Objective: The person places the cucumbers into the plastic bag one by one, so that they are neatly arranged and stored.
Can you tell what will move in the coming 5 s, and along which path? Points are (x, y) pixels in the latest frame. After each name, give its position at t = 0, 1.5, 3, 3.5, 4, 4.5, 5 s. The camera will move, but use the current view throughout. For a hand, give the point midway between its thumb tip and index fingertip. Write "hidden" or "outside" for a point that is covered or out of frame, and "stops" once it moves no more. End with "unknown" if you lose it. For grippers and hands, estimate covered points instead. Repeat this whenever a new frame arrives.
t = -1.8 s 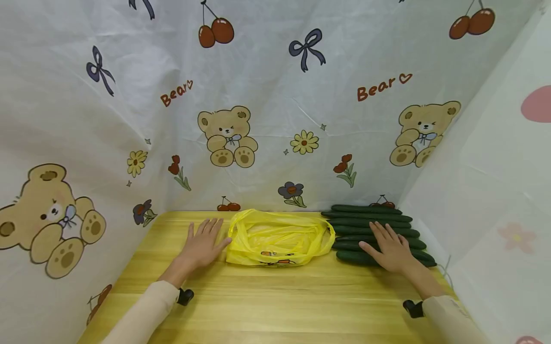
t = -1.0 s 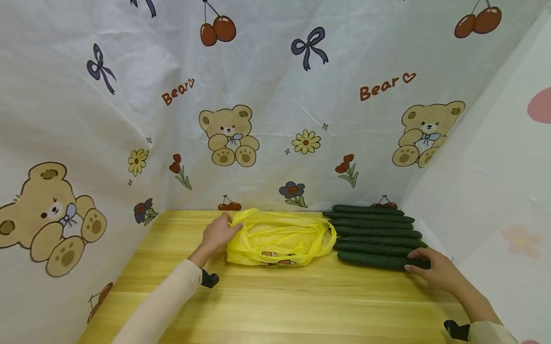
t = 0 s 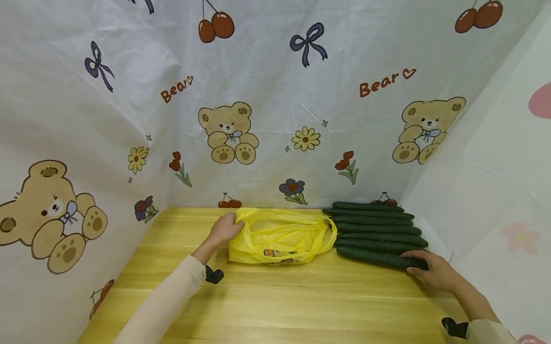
dark green cucumber: (382, 258) (349, 236) (289, 223) (282, 224) (294, 221) (281, 227) (283, 223)
left hand: (244, 225) (244, 222) (250, 225) (247, 217) (250, 214) (255, 212) (259, 213)
right hand: (409, 266) (374, 237) (312, 218) (300, 219) (314, 217) (300, 223) (299, 220)

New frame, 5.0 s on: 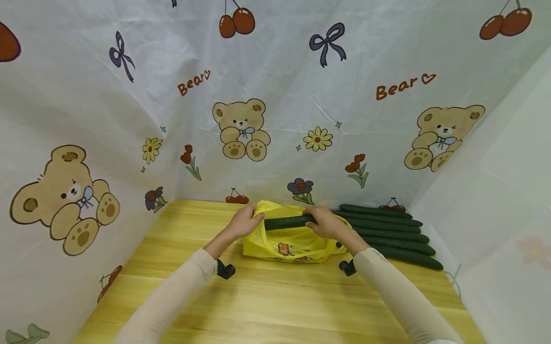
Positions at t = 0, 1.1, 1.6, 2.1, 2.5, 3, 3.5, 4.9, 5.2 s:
dark green cucumber: (394, 253) (394, 253) (394, 253) (394, 253) (394, 253) (393, 252) (393, 254) (395, 238) (397, 229)
left hand: (267, 211) (265, 210) (263, 225) (262, 225) (263, 227) (258, 232) (262, 226) stops
right hand: (307, 220) (318, 210) (355, 215) (398, 239) (410, 253) (410, 258) (409, 260) (430, 237) (435, 231)

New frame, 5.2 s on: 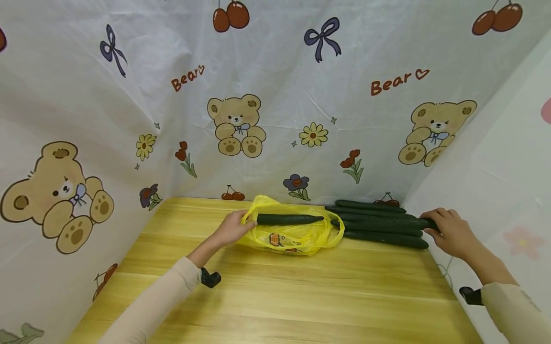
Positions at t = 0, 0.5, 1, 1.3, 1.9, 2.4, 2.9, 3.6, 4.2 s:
dark green cucumber: (391, 224) (386, 214) (364, 212) (345, 214) (312, 215) (293, 216) (286, 219) stops
right hand: (428, 225) (421, 217) (395, 213) (377, 214) (339, 212) (317, 212) (300, 215) (300, 214) (296, 220)

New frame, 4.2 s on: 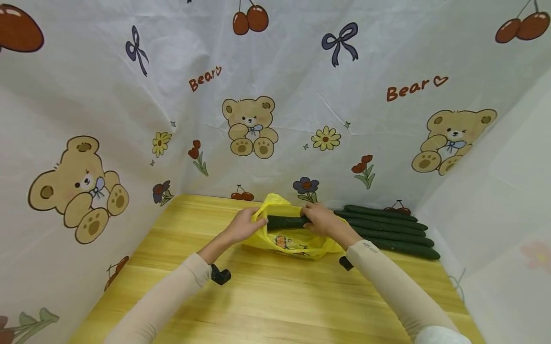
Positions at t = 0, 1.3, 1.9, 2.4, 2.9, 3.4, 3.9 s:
dark green cucumber: (395, 246) (395, 246) (391, 245) (391, 250) (395, 242) (398, 236) (379, 230)
left hand: (271, 218) (267, 231) stops
right hand: (305, 223) (377, 235) (419, 251) (417, 257) (427, 250) (432, 241) (407, 233)

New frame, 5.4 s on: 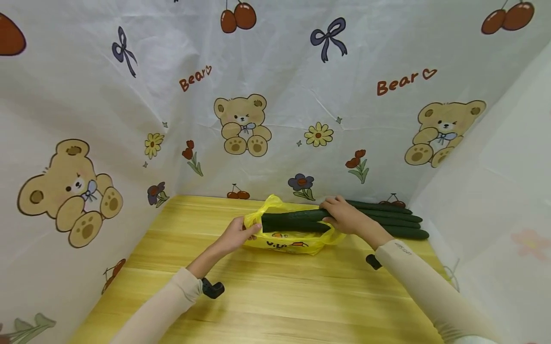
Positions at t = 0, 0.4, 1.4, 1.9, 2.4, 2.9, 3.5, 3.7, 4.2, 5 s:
dark green cucumber: (385, 230) (385, 230) (385, 230) (385, 230) (385, 230) (382, 230) (382, 241) (383, 241) (400, 238) (397, 225)
right hand: (325, 216) (309, 212) (306, 215) (355, 210) (403, 225) (411, 235) (414, 247) (415, 247) (434, 246) (431, 233)

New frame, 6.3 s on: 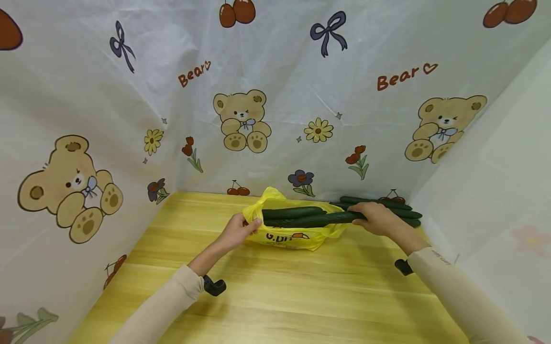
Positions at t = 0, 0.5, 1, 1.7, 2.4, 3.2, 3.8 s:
dark green cucumber: (319, 220) (298, 221) stops
right hand: (354, 217) (323, 218) (306, 222) (306, 220) (323, 218) (386, 222) (403, 223)

